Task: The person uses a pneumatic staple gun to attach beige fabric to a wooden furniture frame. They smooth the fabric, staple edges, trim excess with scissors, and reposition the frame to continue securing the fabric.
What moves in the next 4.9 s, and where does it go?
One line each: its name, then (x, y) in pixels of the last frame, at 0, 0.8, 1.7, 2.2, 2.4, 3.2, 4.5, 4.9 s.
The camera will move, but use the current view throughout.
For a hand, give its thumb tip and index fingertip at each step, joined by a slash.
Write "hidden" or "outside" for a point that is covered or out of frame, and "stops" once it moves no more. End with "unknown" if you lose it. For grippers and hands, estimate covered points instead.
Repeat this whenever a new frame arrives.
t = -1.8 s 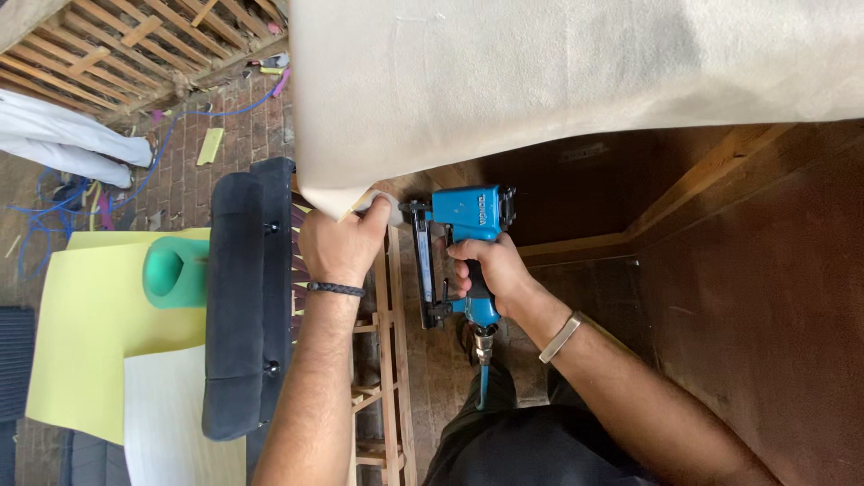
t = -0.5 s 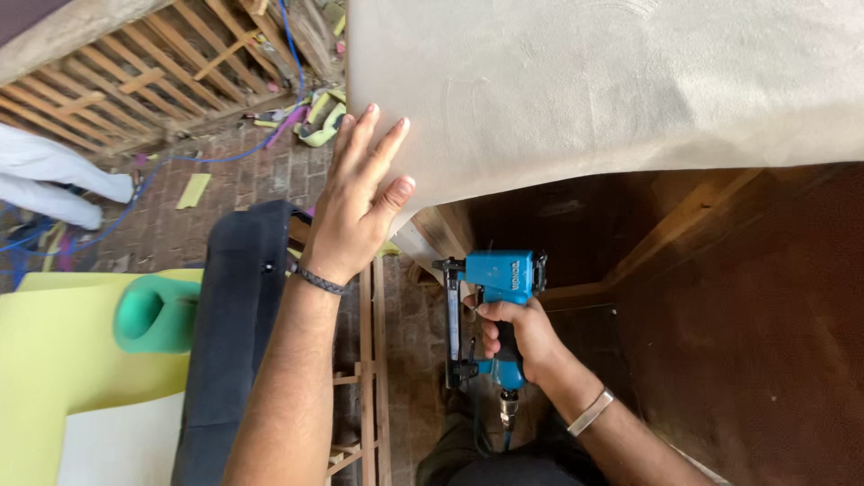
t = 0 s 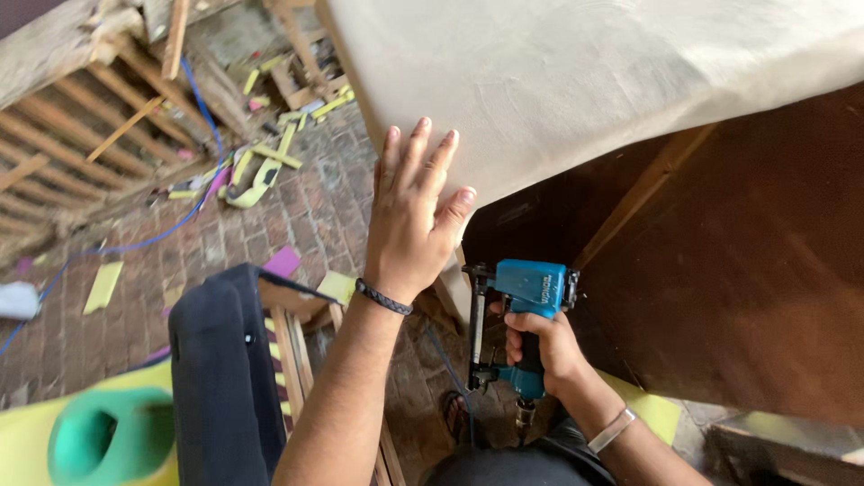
blue pneumatic staple gun: (524, 311) (595, 348) (646, 298) (495, 275) (349, 213) (283, 33) outside outside
blue air hose: (452, 371) (452, 371) (452, 371) (452, 371) (383, 364) (160, 102) outside outside
left hand: (471, 190)/(449, 135) (472, 177)/(463, 135) (447, 166)/(450, 154) (344, 257)/(372, 239) (335, 324)/(333, 321) (146, 89)/(141, 75) outside outside
right hand: (510, 319)/(496, 310) (580, 347)/(563, 336) (631, 309)/(605, 289) (467, 315)/(441, 280) (327, 250)/(313, 224) (273, 28)/(272, 32) outside outside

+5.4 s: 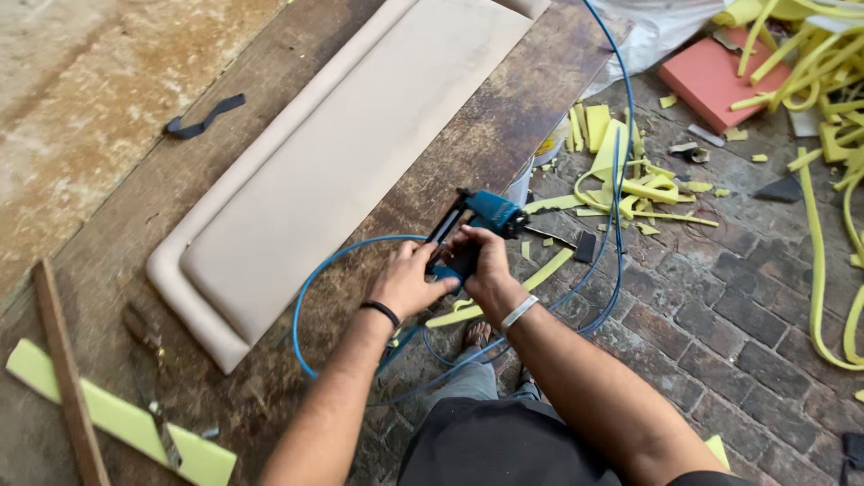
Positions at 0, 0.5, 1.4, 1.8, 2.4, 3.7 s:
blue pneumatic staple gun: (475, 229) (443, 161) hidden hidden hidden hidden
left hand: (443, 277)/(425, 241) (445, 208)/(425, 189) unknown
right hand: (467, 229)/(464, 238) (440, 154)/(430, 171) outside unknown

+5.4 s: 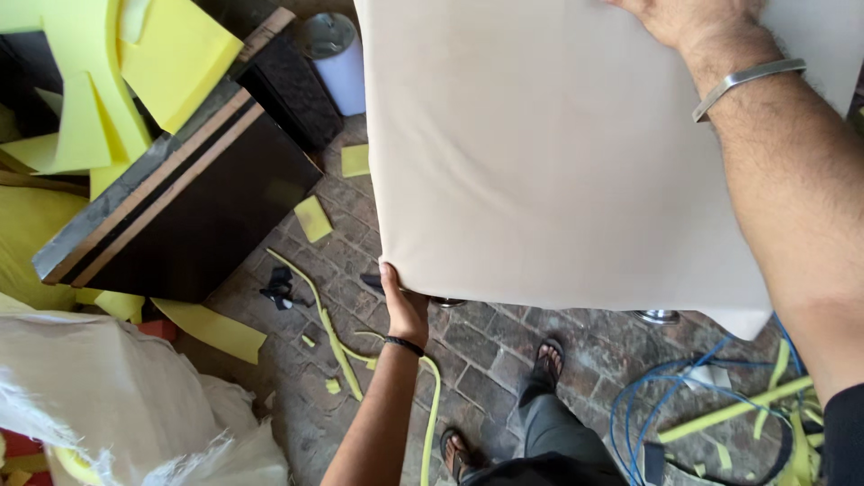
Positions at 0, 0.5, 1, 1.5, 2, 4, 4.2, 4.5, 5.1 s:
blue pneumatic staple gun: hidden hidden hidden hidden hidden hidden hidden outside (613, 472)
wooden box furniture frame with lid: (567, 169) (562, 233) (538, 265) (499, 315) (466, 370) (471, 417) stops
beige upholstery fabric: (567, 162) (555, 231) (547, 278) (518, 451) outside outside stops
left hand: (381, 268)/(397, 255) (436, 341)/(474, 337) (438, 353)/(450, 348) (439, 478)/(453, 469) outside outside outside outside outside

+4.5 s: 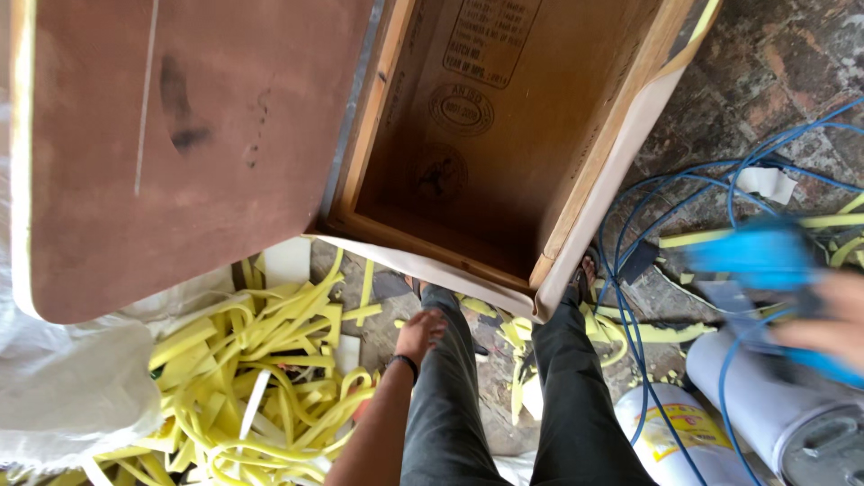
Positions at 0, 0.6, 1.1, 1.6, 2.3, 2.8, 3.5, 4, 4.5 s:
blue pneumatic staple gun: (763, 283) (614, 223) (853, 233) outside outside hidden outside outside outside
left hand: (433, 311)/(440, 311) (464, 304)/(471, 302) (568, 279)/(574, 276) (595, 245)/(587, 247) outside/(863, 178) outside unknown
right hand: (699, 319)/(699, 297) (619, 255)/(639, 235) (794, 274)/(812, 240) outside outside unknown

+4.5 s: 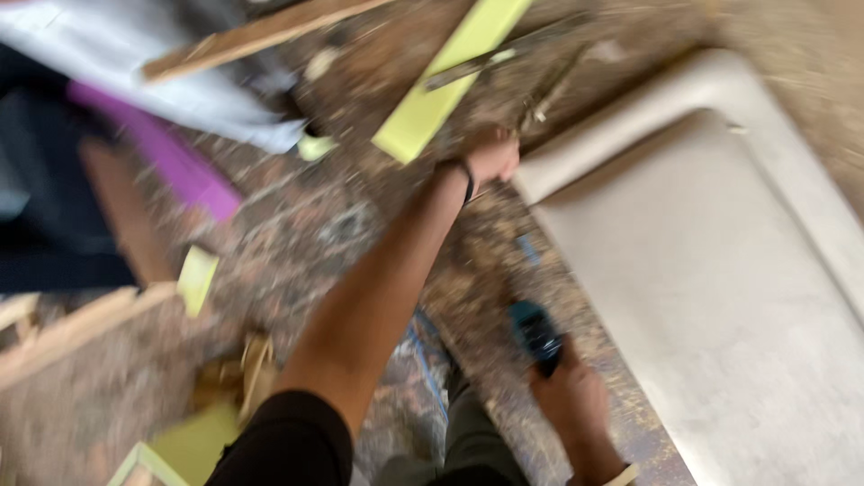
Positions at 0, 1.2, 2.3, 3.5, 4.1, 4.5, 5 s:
blue pneumatic staple gun: (537, 337) outside outside stops
large brass-handled scissors: (540, 101) outside outside outside outside outside outside
left hand: (517, 137)/(506, 164) outside outside outside outside outside outside
right hand: (538, 368)/(565, 338) outside outside outside outside outside outside

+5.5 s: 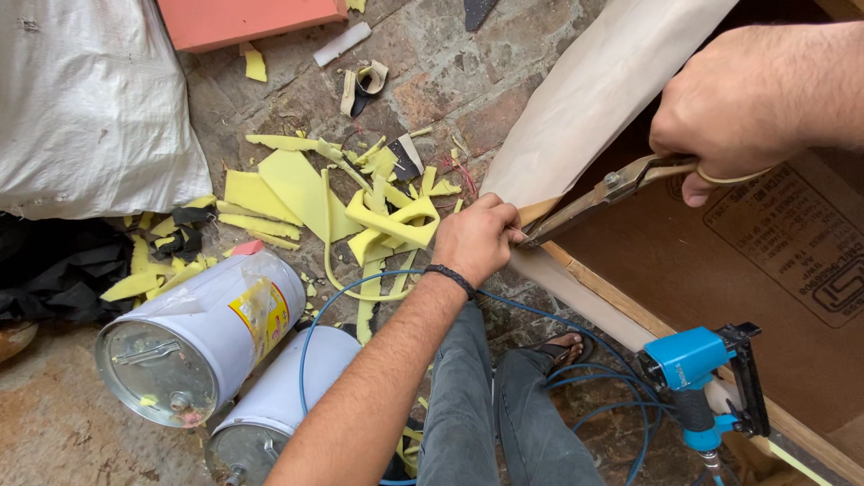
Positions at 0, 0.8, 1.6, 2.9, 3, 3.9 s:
beige upholstery fabric: (594, 101) (605, 91) (633, 64) (633, 64) (633, 64) (605, 74)
large brass-handled scissors: (621, 184) (639, 207) (585, 378) (611, 338) (624, 315) (658, 165)
left hand: (518, 231)/(512, 227) (517, 229)/(512, 224) (507, 310)/(514, 302) (615, 298)/(583, 286) (627, 291)/(584, 277) (497, 242)/(510, 233)
right hand: (697, 207)/(704, 155) (718, 234)/(760, 206) (573, 438)/(587, 463) (635, 287)/(603, 265) (587, 284)/(565, 275) (587, 221)/(567, 207)

